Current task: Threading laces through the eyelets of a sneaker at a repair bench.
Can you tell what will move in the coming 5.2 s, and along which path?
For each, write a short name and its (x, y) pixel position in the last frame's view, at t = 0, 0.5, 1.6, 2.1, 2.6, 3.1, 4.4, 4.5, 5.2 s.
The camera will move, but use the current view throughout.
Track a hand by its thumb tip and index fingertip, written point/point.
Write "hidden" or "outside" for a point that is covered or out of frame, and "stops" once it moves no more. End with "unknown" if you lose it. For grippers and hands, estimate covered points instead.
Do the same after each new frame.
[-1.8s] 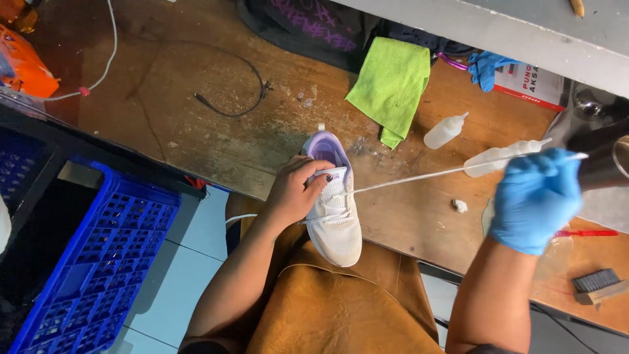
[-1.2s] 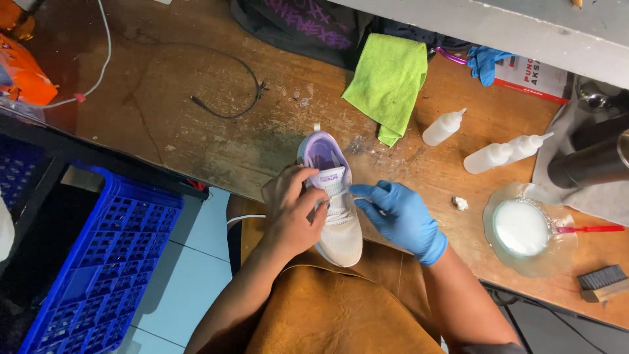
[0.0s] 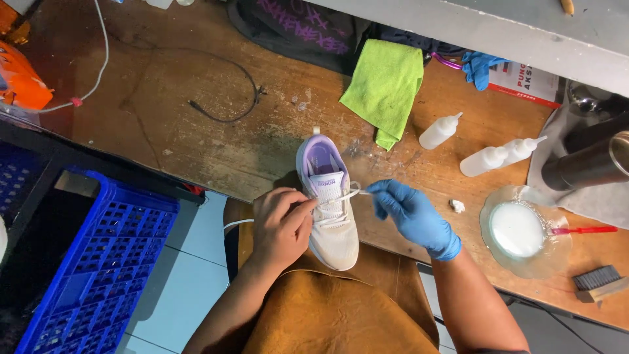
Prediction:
white sneaker with purple lining: (329, 202) (336, 202) (337, 206) (334, 211) (332, 206) (329, 206) (324, 210) (327, 210) (318, 214)
white shoelace: (335, 203) (347, 202) (343, 204) (339, 208) (333, 211) (292, 194) (314, 218) (323, 222) (309, 217)
left hand: (308, 207)/(317, 205) (341, 192)/(339, 192) (333, 190)/(341, 195) (333, 192)/(338, 192) (317, 197)/(318, 200) (153, 193)/(161, 193) (319, 198)/(303, 203) (317, 200)/(308, 203) (305, 204)/(305, 196)
right hand: (375, 195)/(366, 194) (359, 194)/(357, 191) (362, 191)/(360, 188) (350, 201)/(350, 196) (344, 193)/(343, 195) (347, 190)/(340, 196) (456, 209)/(463, 207) (348, 209)/(343, 204) (314, 196)/(308, 167)

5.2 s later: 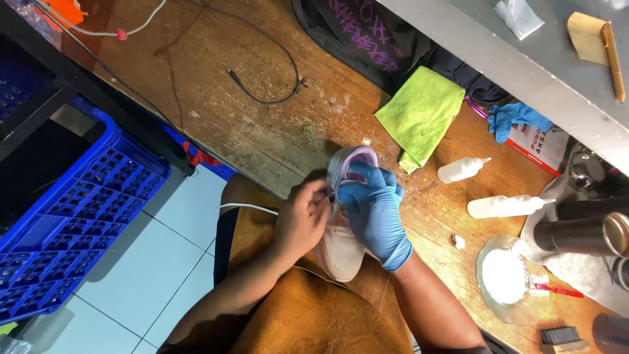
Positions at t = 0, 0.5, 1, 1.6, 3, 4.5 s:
white sneaker with purple lining: (342, 216) (346, 211) (347, 213) (353, 215) (347, 213) (367, 212)
white shoelace: (332, 216) (315, 186) (319, 195) (355, 224) (325, 212) (347, 223)
left hand: (332, 203)/(334, 196) (244, 153)/(252, 158) (284, 170)/(288, 163) (355, 200)/(352, 205) (280, 196)/(282, 187) (299, 227)/(296, 168)
right hand: (341, 198)/(345, 168) (367, 184)/(354, 176) (361, 195)/(353, 179) (366, 201)/(359, 179) (375, 190)/(369, 180) (337, 340)/(311, 271)

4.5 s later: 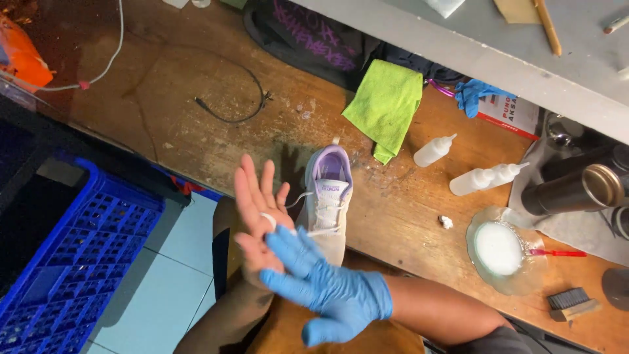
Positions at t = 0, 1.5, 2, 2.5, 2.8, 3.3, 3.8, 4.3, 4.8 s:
white sneaker with purple lining: (328, 205) (321, 197) (324, 191) (327, 185) (318, 197) (323, 194) (321, 196) (318, 203) (322, 199)
white shoelace: (307, 218) hidden hidden (274, 203) (280, 203) (300, 199) (304, 200) (304, 204) (304, 194)
right hand: (309, 332)/(274, 269) (317, 252)/(295, 225) unknown

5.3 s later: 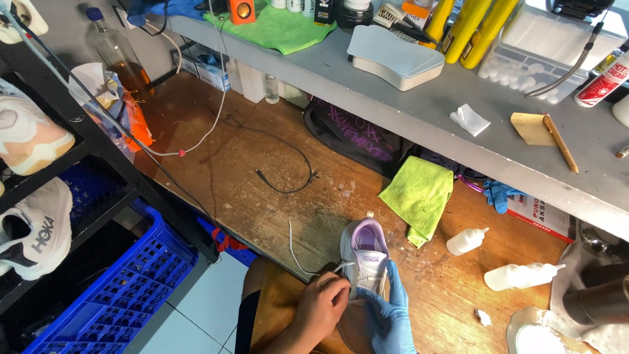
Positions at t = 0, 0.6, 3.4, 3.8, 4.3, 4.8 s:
white shoelace: (344, 273) (350, 280) (358, 273) (357, 275) (371, 281) (384, 273)
left hand: (345, 290)/(349, 287) (342, 289)/(347, 287) (357, 289)/(358, 290) (355, 287)/(359, 289) (366, 290)/(362, 285) (362, 282)/(362, 286)
right hand: (362, 291)/(391, 264) (378, 297)/(366, 290) (380, 288)/(399, 258) (375, 283)/(391, 250) (391, 282)/(398, 246) (461, 245)/(457, 252)

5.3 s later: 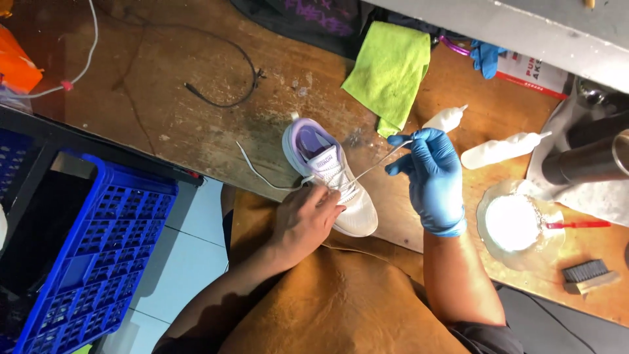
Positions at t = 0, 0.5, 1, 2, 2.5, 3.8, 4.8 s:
white shoelace: (351, 182) (348, 185) (346, 187) (388, 179) (361, 186) (348, 192) (353, 186)
left hand: (344, 203)/(337, 195) (326, 206)/(335, 193) (330, 204)/(335, 199) (342, 210)/(332, 195) (315, 195)/(320, 198) (341, 186)/(341, 185) (350, 194)/(345, 193)
right hand: (414, 136)/(414, 138) (405, 144)/(397, 147) (400, 146)/(391, 145) outside/(627, 131) (503, 144)/(489, 169) (352, 181)/(346, 182) (359, 194)/(355, 189)

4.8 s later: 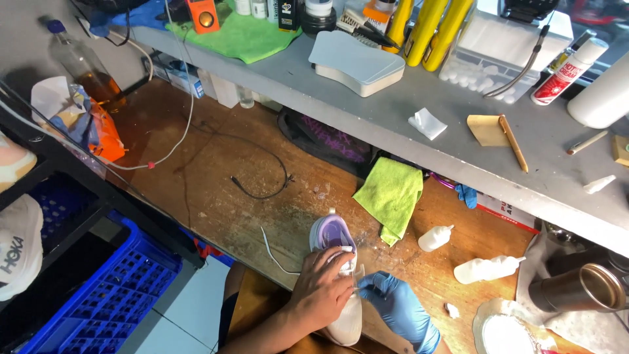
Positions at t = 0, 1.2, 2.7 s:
white sneaker with purple lining: (338, 278) (337, 279) (326, 283)
white shoelace: (355, 281) (350, 284) (294, 275)
left hand: (352, 287)/(348, 286) (346, 279)/(348, 279) (134, 260)/(137, 262)
right hand: (359, 291)/(356, 286) (355, 274)/(345, 268) (351, 283)/(350, 287)

